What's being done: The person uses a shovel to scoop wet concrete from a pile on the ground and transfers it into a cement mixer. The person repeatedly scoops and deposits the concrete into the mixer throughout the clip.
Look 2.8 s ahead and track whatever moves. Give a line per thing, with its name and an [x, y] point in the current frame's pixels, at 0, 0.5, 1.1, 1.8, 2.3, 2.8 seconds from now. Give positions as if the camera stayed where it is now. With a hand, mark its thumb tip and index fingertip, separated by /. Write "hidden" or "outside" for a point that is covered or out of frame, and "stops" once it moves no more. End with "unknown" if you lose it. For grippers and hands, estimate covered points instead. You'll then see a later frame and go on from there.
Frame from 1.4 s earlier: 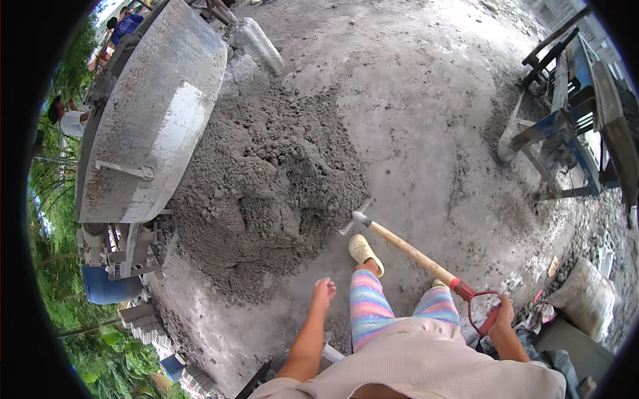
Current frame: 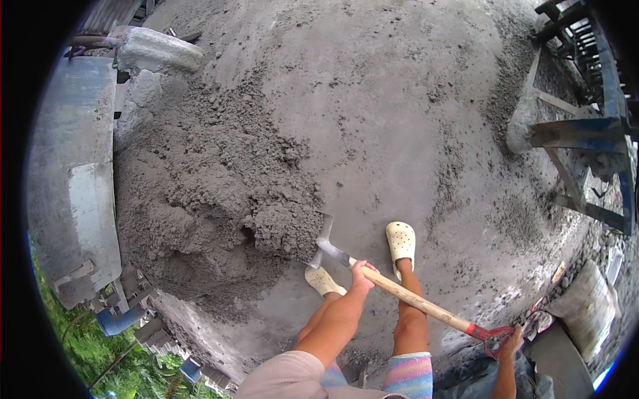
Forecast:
shovel with wooden shaft and red grip: [384, 283] [374, 238] [381, 275] [327, 242] [350, 277] [335, 196]
left hand: [365, 259]/[364, 263] [355, 210]/[352, 211] [375, 248]/[373, 253] [312, 223]/[313, 229] [334, 249]/[334, 252] [308, 154]/[300, 162]
right hand: [521, 325]/[510, 334] [490, 321]/[483, 328] [540, 343]/[526, 351] [524, 300]/[509, 313] [502, 349]/[489, 352] [490, 317]/[482, 332]

